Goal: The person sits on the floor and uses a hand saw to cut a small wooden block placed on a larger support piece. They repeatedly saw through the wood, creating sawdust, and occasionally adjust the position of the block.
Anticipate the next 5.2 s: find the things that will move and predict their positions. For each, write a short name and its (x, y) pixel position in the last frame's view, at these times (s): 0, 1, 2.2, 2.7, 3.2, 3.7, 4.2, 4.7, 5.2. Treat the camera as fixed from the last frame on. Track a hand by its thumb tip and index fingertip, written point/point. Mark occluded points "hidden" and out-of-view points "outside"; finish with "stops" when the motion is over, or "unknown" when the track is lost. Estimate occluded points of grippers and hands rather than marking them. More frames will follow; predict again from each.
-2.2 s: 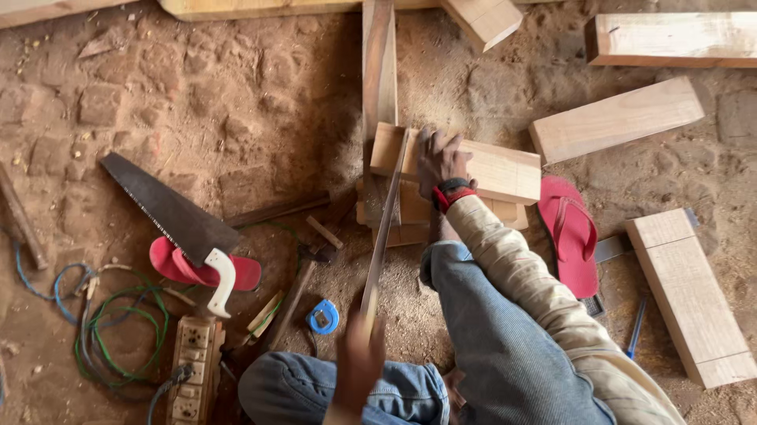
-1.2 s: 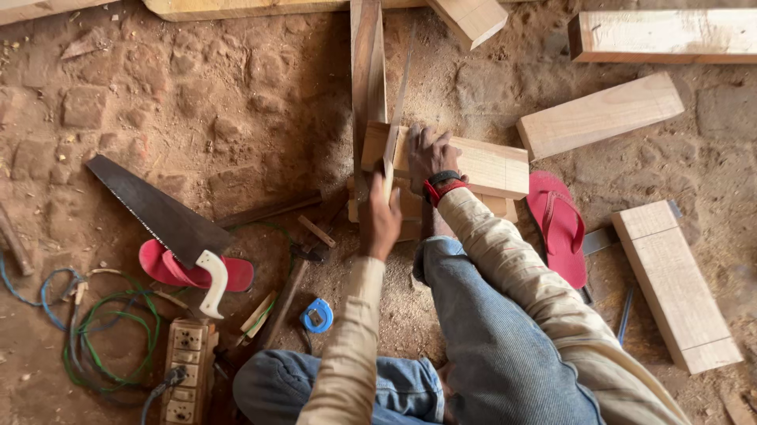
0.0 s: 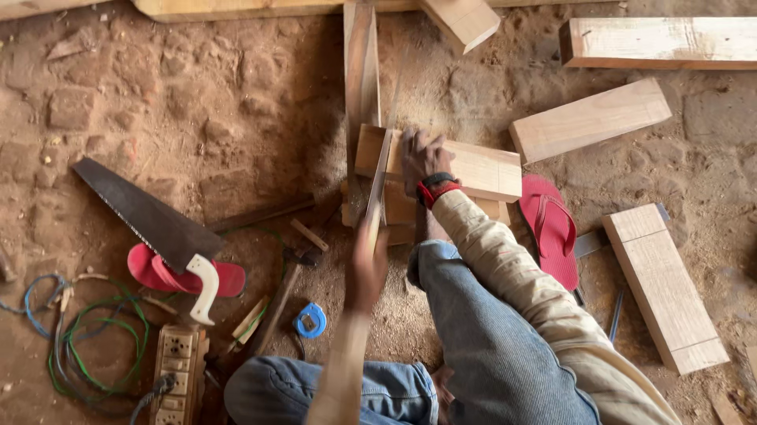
hand saw with wooden handle: (386, 151) (346, 211) (325, 224) (337, 219) (340, 220) (324, 211) (370, 192) (407, 198) (366, 136)
small wooden block with pencil lines: (439, 164) (442, 160) (429, 146) (431, 159) (429, 159) (438, 155) (439, 171) (418, 186) (418, 186)
left hand: (383, 238)/(374, 223) (323, 323)/(328, 301) (329, 340)/(323, 330) (343, 337)/(335, 317) (345, 335)/(340, 320) (338, 330)/(335, 326) (367, 318)/(362, 296) (365, 314)/(364, 288) (362, 253)/(360, 235)
right hand: (410, 176)/(413, 125) (411, 171)/(424, 124) (408, 172)/(412, 106) (425, 177)/(403, 128) (429, 174)/(411, 136) (413, 158)/(419, 111) (435, 108)/(435, 100) (470, 50)/(452, 60) (392, 153)/(390, 164)

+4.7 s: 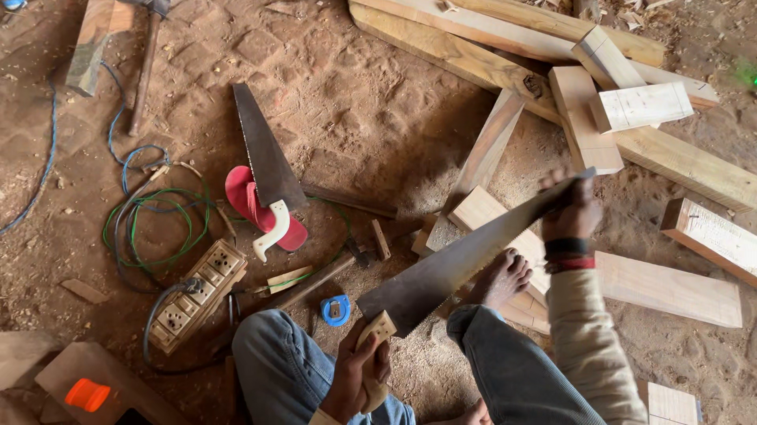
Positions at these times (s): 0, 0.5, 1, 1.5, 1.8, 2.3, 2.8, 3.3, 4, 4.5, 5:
hand saw with wooden handle: (467, 260) (466, 191) (452, 184) (452, 240) (457, 239) (473, 225) (486, 211) (437, 270) (432, 274) (472, 220) (485, 199)
small wooden block with pencil lines: (509, 241) (509, 241) (522, 251) stops
left hand: (376, 334)/(385, 312) (408, 281)/(412, 265) (406, 275)/(405, 256) (416, 311)/(411, 295) (424, 307)/(419, 292) (446, 280)/(445, 271) (459, 264)/(457, 258) (385, 359)/(385, 326) (382, 364)/(380, 332) (432, 292)/(430, 273) (458, 253)/(456, 242)
right hand: (587, 176)/(566, 175) (475, 217)/(469, 224) (461, 252)/(496, 209) (458, 263)/(488, 209) (459, 262)/(486, 211) (458, 263)/(485, 209) (458, 262)/(486, 210) (454, 264)/(482, 211) stops

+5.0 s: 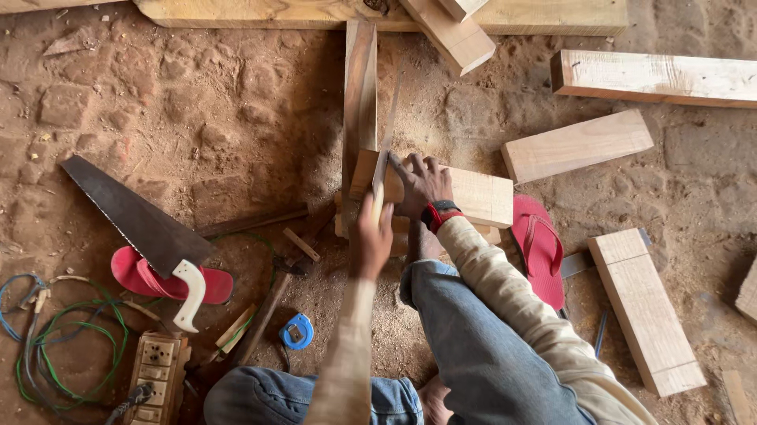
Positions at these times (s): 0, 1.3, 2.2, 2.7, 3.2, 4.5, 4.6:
hand saw with wooden handle: (386, 146) (379, 187) (387, 138) (372, 222) (372, 234) (384, 164) (373, 238)
left hand: (388, 211)/(382, 201) (378, 271)/(372, 257) (388, 202)/(381, 195) (373, 311)/(361, 289) (371, 334)/(358, 315) (386, 252)/(379, 239) (371, 345)/(355, 318)

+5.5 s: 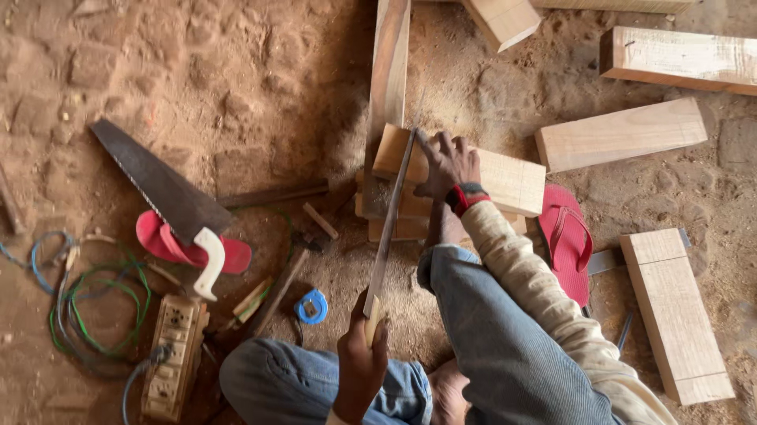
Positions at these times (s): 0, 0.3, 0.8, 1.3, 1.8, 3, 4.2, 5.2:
hand saw with wooden handle: (390, 216) (413, 116) (399, 189) (391, 225) (411, 132) (400, 186) (384, 249) (411, 125)
left hand: (384, 317)/(375, 298) (411, 192)/(405, 189) (390, 289)/(379, 264) (383, 326)/(367, 298) (406, 208)/(398, 198) (394, 262)/(386, 240) (372, 354)/(357, 327) (407, 206)/(399, 197)

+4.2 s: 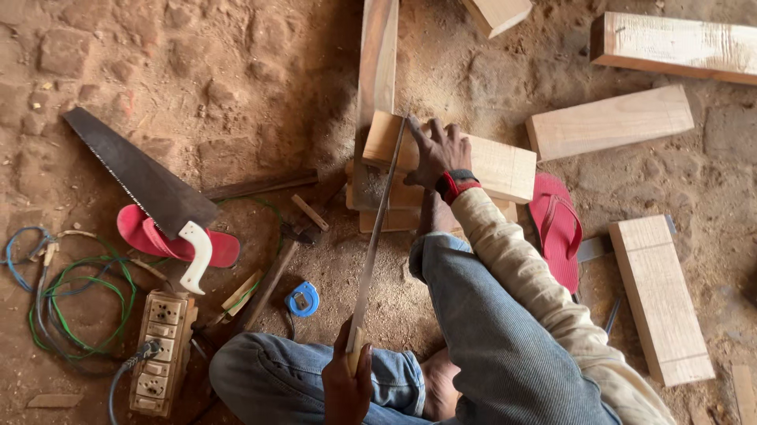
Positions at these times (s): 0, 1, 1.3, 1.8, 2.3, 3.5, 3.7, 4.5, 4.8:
hand saw with wooden handle: (375, 240) (402, 113) (386, 192) (404, 101) (385, 185) (378, 236) (383, 197) (391, 210) (399, 171)
left hand: (364, 345)/(349, 318) (398, 196)/(390, 187) (378, 294)/(365, 271) (399, 183)/(385, 166) (378, 276)/(365, 253) (366, 340)/(351, 314) (374, 291)/(363, 269) (376, 319)/(361, 294) (394, 266)/(387, 244)
right hand: (407, 185)/(410, 117) (407, 184)/(411, 119) (406, 183)/(410, 115) (405, 183)/(408, 116) (406, 185)/(409, 121) (406, 182)/(412, 114) (406, 182)/(411, 118) (424, 166)/(423, 112) (425, 168)/(424, 118)

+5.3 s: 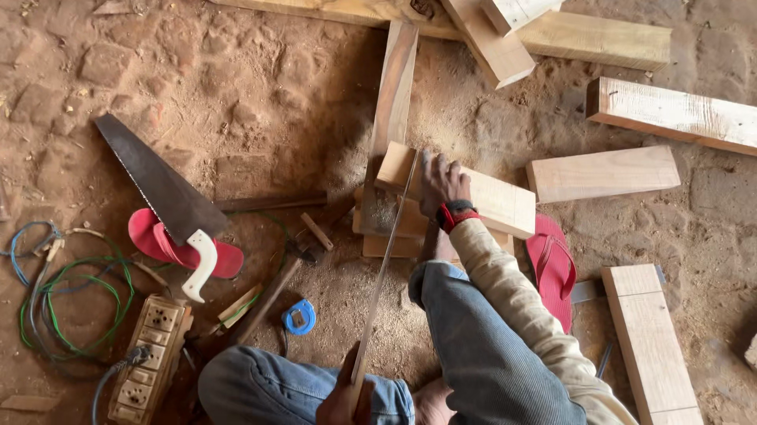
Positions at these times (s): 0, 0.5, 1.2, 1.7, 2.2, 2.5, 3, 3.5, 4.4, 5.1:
hand saw with wooden handle: (386, 260) (409, 170) (408, 169) (410, 163) (381, 256) (414, 138) (395, 215) (388, 244) (388, 239) (342, 219)
left hand: (364, 356)/(358, 338) (400, 251)/(396, 231) (399, 247)/(396, 232) (401, 234)/(400, 229) (365, 354)/(352, 325) (408, 205)/(403, 200) (381, 306)/(378, 298) (375, 335)/(364, 307) (371, 352)/(355, 320) (349, 348)/(330, 325)
right hand: (426, 201)/(429, 150) (424, 202)/(428, 153) (425, 198)/(427, 149) (424, 196)/(425, 149) (423, 199)/(425, 151) (422, 200)/(425, 151) (425, 198)/(424, 150) (426, 194)/(423, 149) (424, 200)/(425, 148) (418, 201)/(449, 159)

